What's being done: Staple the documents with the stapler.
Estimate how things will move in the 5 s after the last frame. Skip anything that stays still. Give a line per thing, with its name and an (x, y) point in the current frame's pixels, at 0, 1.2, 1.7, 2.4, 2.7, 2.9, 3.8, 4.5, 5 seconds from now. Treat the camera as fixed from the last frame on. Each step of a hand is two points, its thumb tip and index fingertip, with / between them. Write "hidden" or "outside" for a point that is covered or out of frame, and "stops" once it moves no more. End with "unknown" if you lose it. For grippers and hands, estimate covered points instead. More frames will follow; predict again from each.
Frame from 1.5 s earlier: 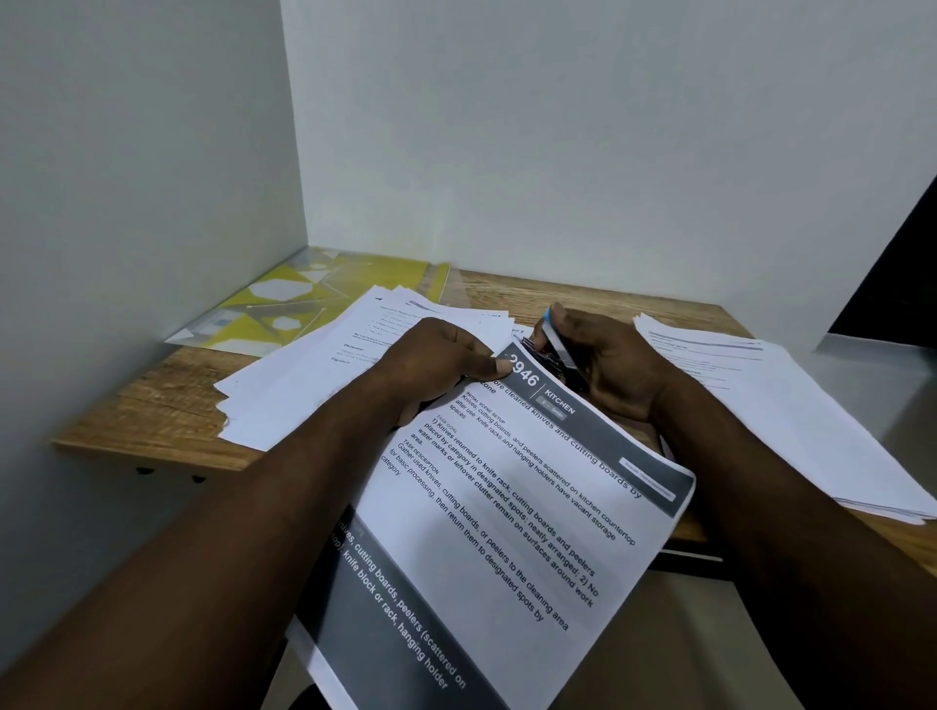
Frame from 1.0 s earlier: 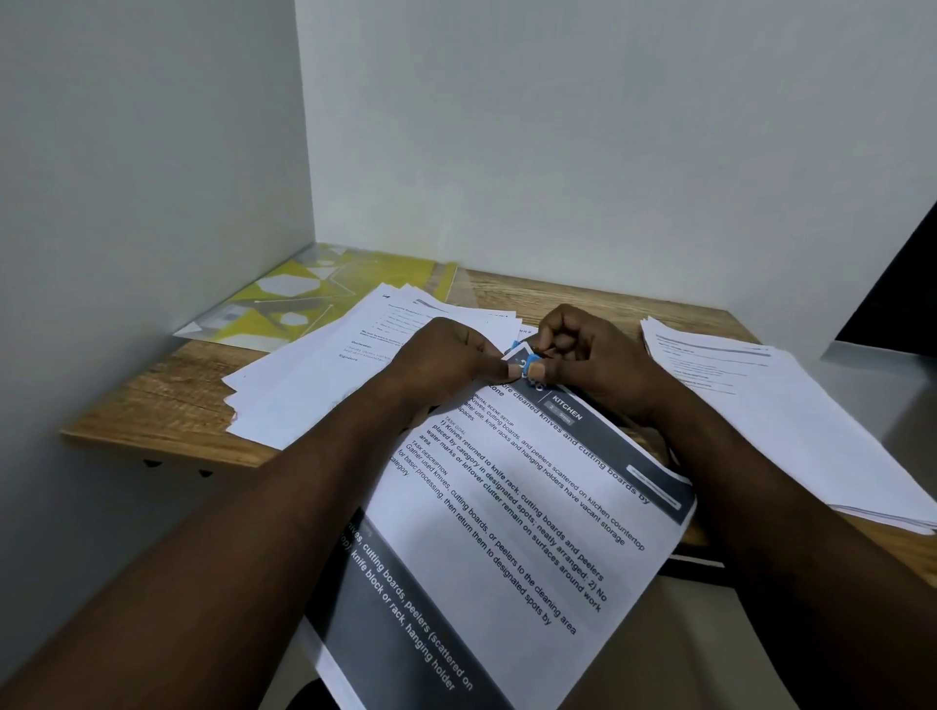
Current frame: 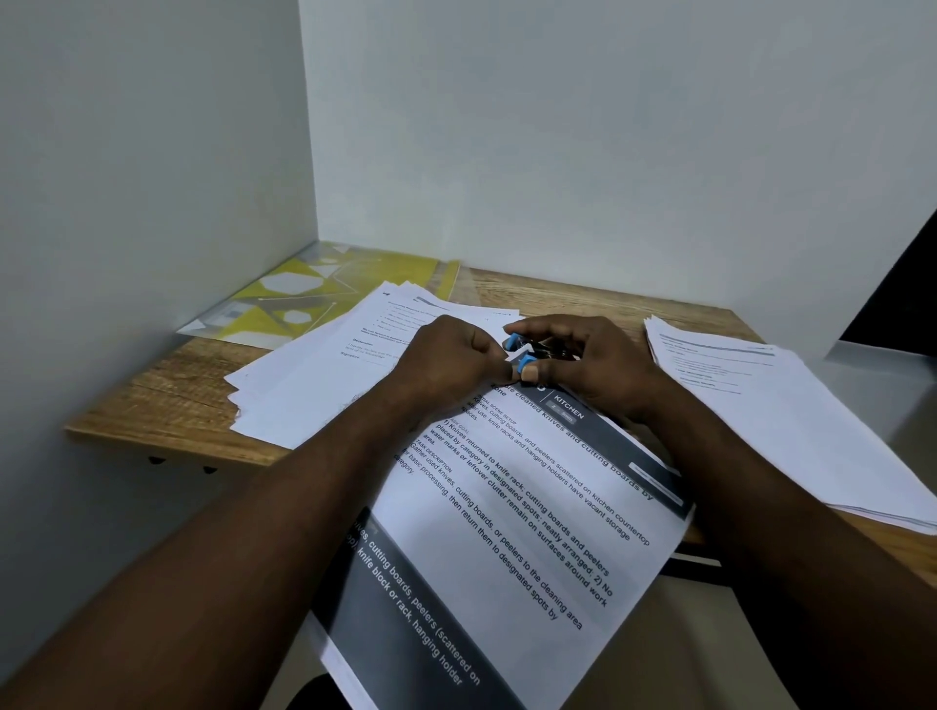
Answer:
left hand: (511, 378)/(500, 383) (507, 380)/(502, 381) (511, 375)/(503, 373) (544, 379)/(514, 368) (540, 379)/(514, 367) (527, 395)/(514, 359) (499, 385)/(509, 359) (497, 383)/(511, 359) (498, 377)/(509, 352)
right hand: (528, 375)/(516, 331) (524, 381)/(512, 350) (520, 376)/(515, 346) (528, 373)/(516, 354) (524, 372)/(514, 355) (519, 372)/(512, 348) (517, 384)/(516, 353) (517, 388)/(517, 364) (516, 390)/(512, 364)

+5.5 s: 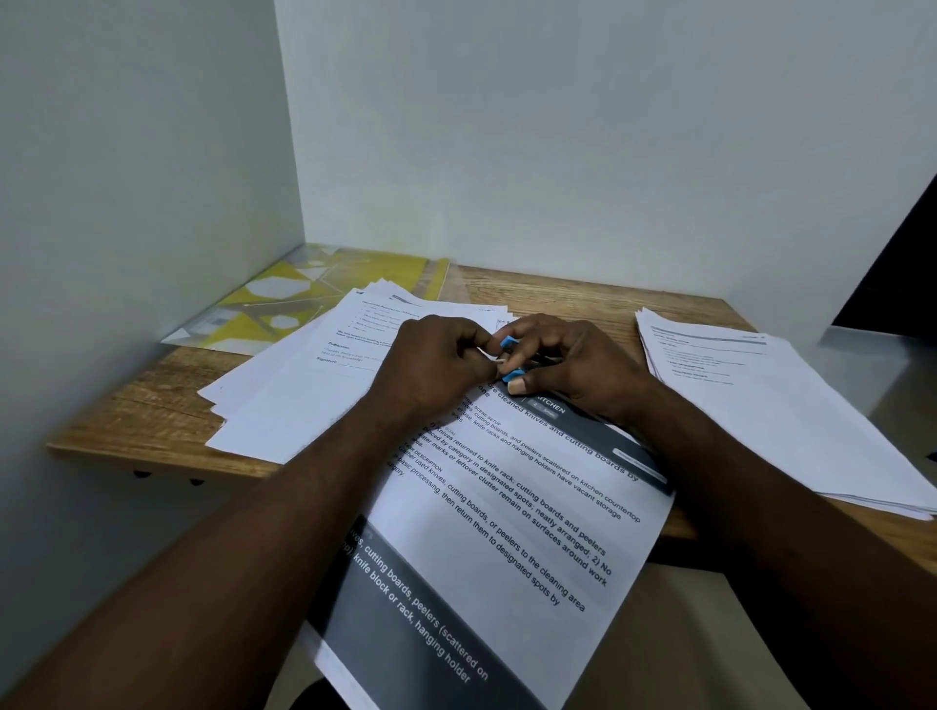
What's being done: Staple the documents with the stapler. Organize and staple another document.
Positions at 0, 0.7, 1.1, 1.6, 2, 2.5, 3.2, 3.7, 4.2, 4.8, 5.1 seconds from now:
blue and silver stapler: (515, 360) (515, 360) (553, 337) (545, 334) (548, 336) (555, 342) (598, 331) (605, 338) (624, 334) (641, 349) (610, 351)
document with dark gray bands: (485, 537) (484, 533) (483, 529) (478, 524) (476, 522) (477, 526) (481, 517) (483, 519) (480, 515) (469, 447) (470, 421)
left hand: (479, 364)/(499, 357) (498, 363)/(491, 364) (510, 350)/(502, 352) (502, 347)/(492, 355) (498, 340)/(485, 359) (494, 342)/(484, 359) (497, 339)/(480, 360) (504, 333)/(494, 355) (496, 330)/(491, 345) (413, 262)/(408, 276) (382, 250)/(380, 266)
right hand: (508, 391)/(503, 362) (512, 388)/(510, 359) (532, 333)/(537, 316) (533, 338)/(533, 324) (528, 331)/(531, 329) (542, 326)/(541, 329) (579, 300)/(579, 324) (616, 279)/(595, 317) (591, 299)/(579, 305) (595, 305)/(557, 317) (546, 355)/(530, 333)

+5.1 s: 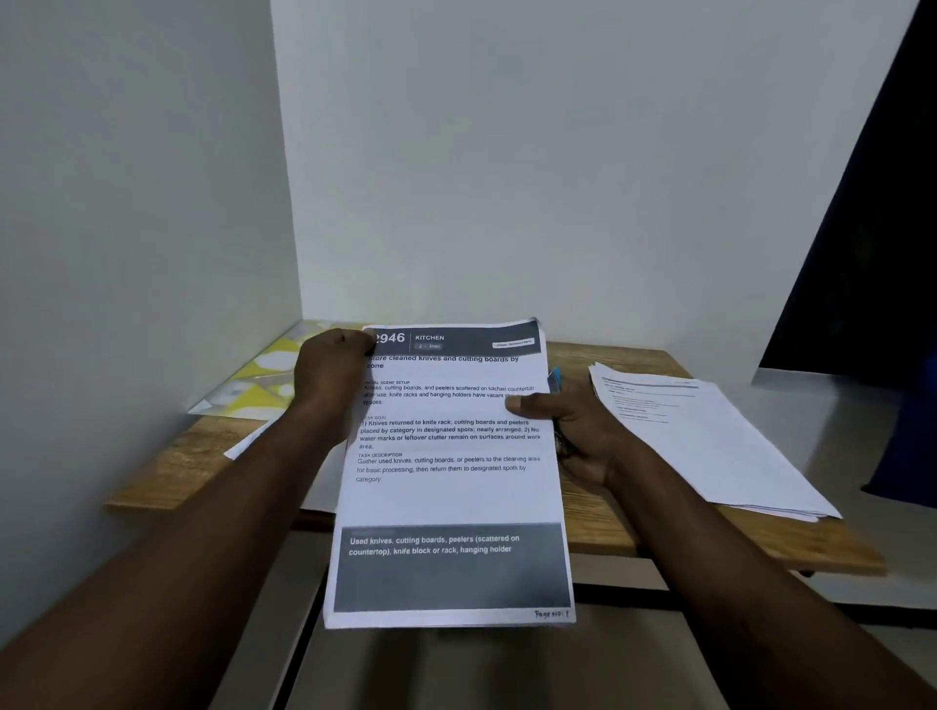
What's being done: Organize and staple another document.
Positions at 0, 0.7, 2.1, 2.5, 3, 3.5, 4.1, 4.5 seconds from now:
blue and silver stapler: (558, 403) (616, 357) (615, 382) (607, 388) (610, 388) (610, 393) (610, 394) (601, 380)
document with dark gray bands: (451, 466) (518, 419) (528, 441) stops
left hand: (377, 333)/(376, 345) (462, 414)/(461, 402) (479, 427)/(463, 403) (476, 430)/(458, 408) (491, 427)/(467, 401) (491, 427)/(467, 407) (491, 430)/(469, 408) (490, 419)/(461, 393)
right hand: (508, 409)/(496, 391) (564, 372)/(577, 389) (585, 403)/(611, 397) (591, 413)/(611, 398) (592, 409)/(614, 396) (590, 415)/(616, 392) (591, 423)/(617, 393) (582, 399)/(605, 380)

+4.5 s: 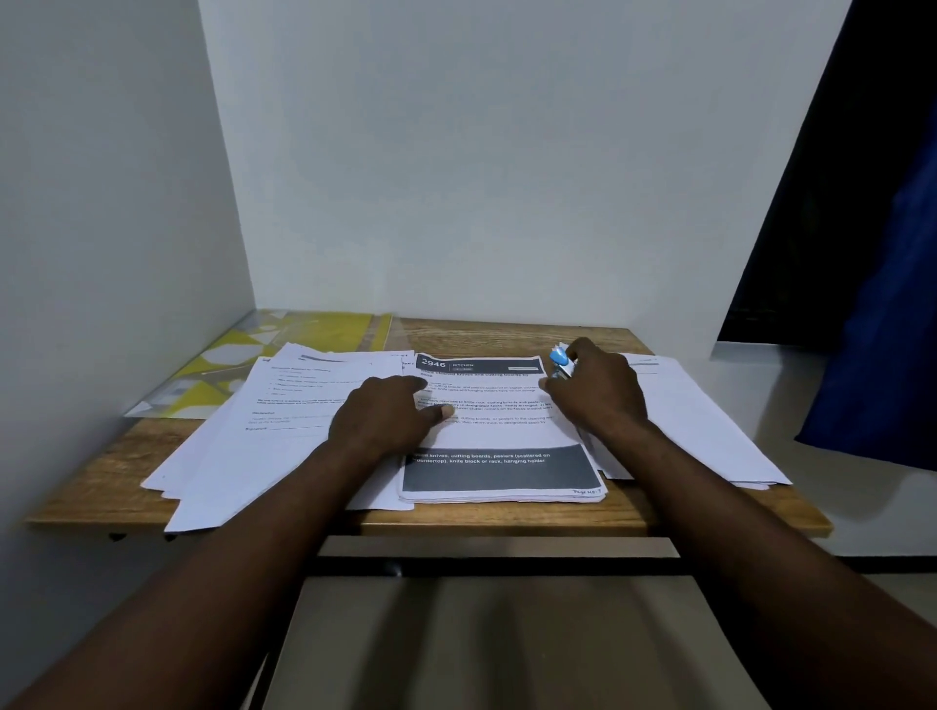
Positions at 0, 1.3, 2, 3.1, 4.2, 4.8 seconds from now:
blue and silver stapler: (562, 360) (421, 394) (420, 397) (493, 386) (493, 367) (493, 367)
stack of white printed sheets: (297, 430) (308, 430) (251, 387) (332, 358) (336, 293) (318, 262)
left hand: (451, 405)/(422, 380) (250, 432)/(215, 426) (179, 379)/(192, 359) (276, 366)/(279, 336) (286, 319)/(293, 310) (280, 286)/(278, 287)
right hand: (543, 380)/(566, 361) (414, 412)/(444, 389) (408, 411)/(435, 375) (495, 386)/(529, 364) (376, 315)/(385, 296) (359, 292)/(369, 277)

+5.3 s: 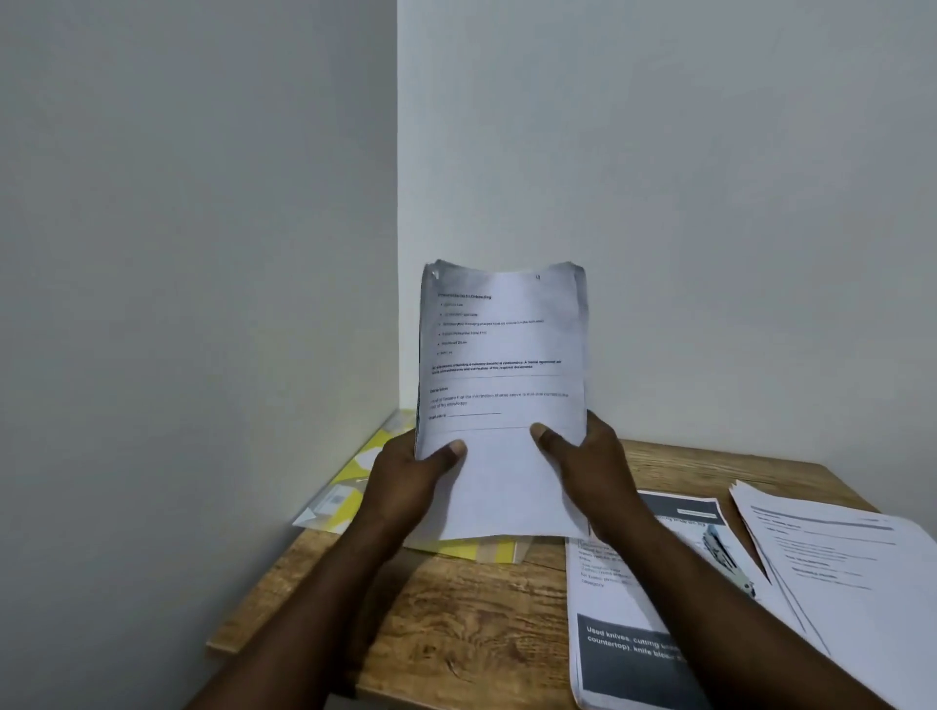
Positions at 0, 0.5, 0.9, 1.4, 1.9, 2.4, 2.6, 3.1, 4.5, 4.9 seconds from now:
stack of white printed sheets: (501, 403) (494, 480) (496, 474) (503, 467) (512, 463) (505, 459) (504, 454) (507, 457) stops
left hand: (462, 438)/(455, 436) (449, 467)/(456, 459) (450, 457)/(456, 453) (440, 460)/(445, 455) (421, 452)/(424, 444) (410, 446)/(412, 438) (405, 447)/(406, 438) (424, 450)/(422, 443) (435, 446)/(430, 441) (437, 450)/(430, 442)
right hand: (535, 425)/(543, 408) (534, 475)/(536, 458) (543, 469)/(558, 455) (565, 461)/(567, 457) (642, 452)/(646, 457) (632, 452)/(638, 451) (629, 452)/(633, 452) (571, 469)/(575, 453) (588, 467)/(607, 450) (576, 469)/(595, 452)

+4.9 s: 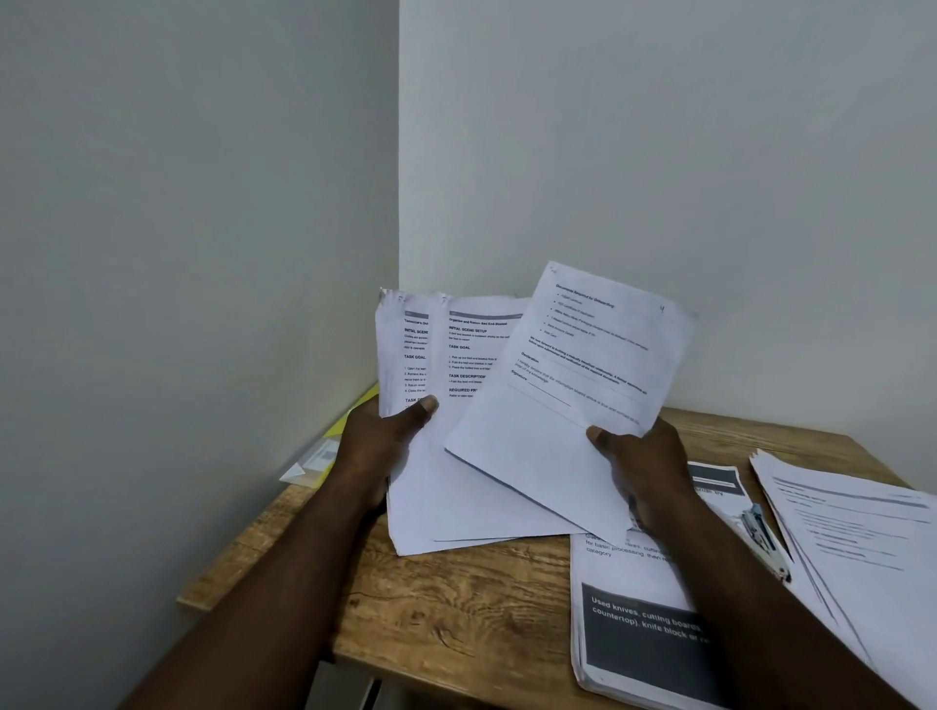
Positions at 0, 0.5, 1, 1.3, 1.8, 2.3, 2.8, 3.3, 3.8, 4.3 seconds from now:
stack of white printed sheets: (515, 417) (529, 416) (507, 423) (504, 424) (503, 437) (501, 439) (505, 439) (479, 459) (472, 472) (475, 479)
left hand: (436, 402)/(429, 393) (423, 410)/(421, 391) (425, 399)/(423, 389) (429, 389)/(425, 386) (444, 416)/(434, 396) (442, 421)/(434, 397) (441, 419)/(441, 396) (408, 428)/(413, 413) (404, 448)/(407, 427) (394, 452)/(401, 428)
right hand: (587, 428)/(608, 411) (641, 420)/(658, 405) (575, 434)/(594, 416) (569, 435)/(587, 418) (550, 459)/(563, 416) (556, 433)/(565, 411) (559, 430)/(574, 410) (529, 457)/(540, 418) (519, 470)/(522, 434) (539, 477)/(534, 436)

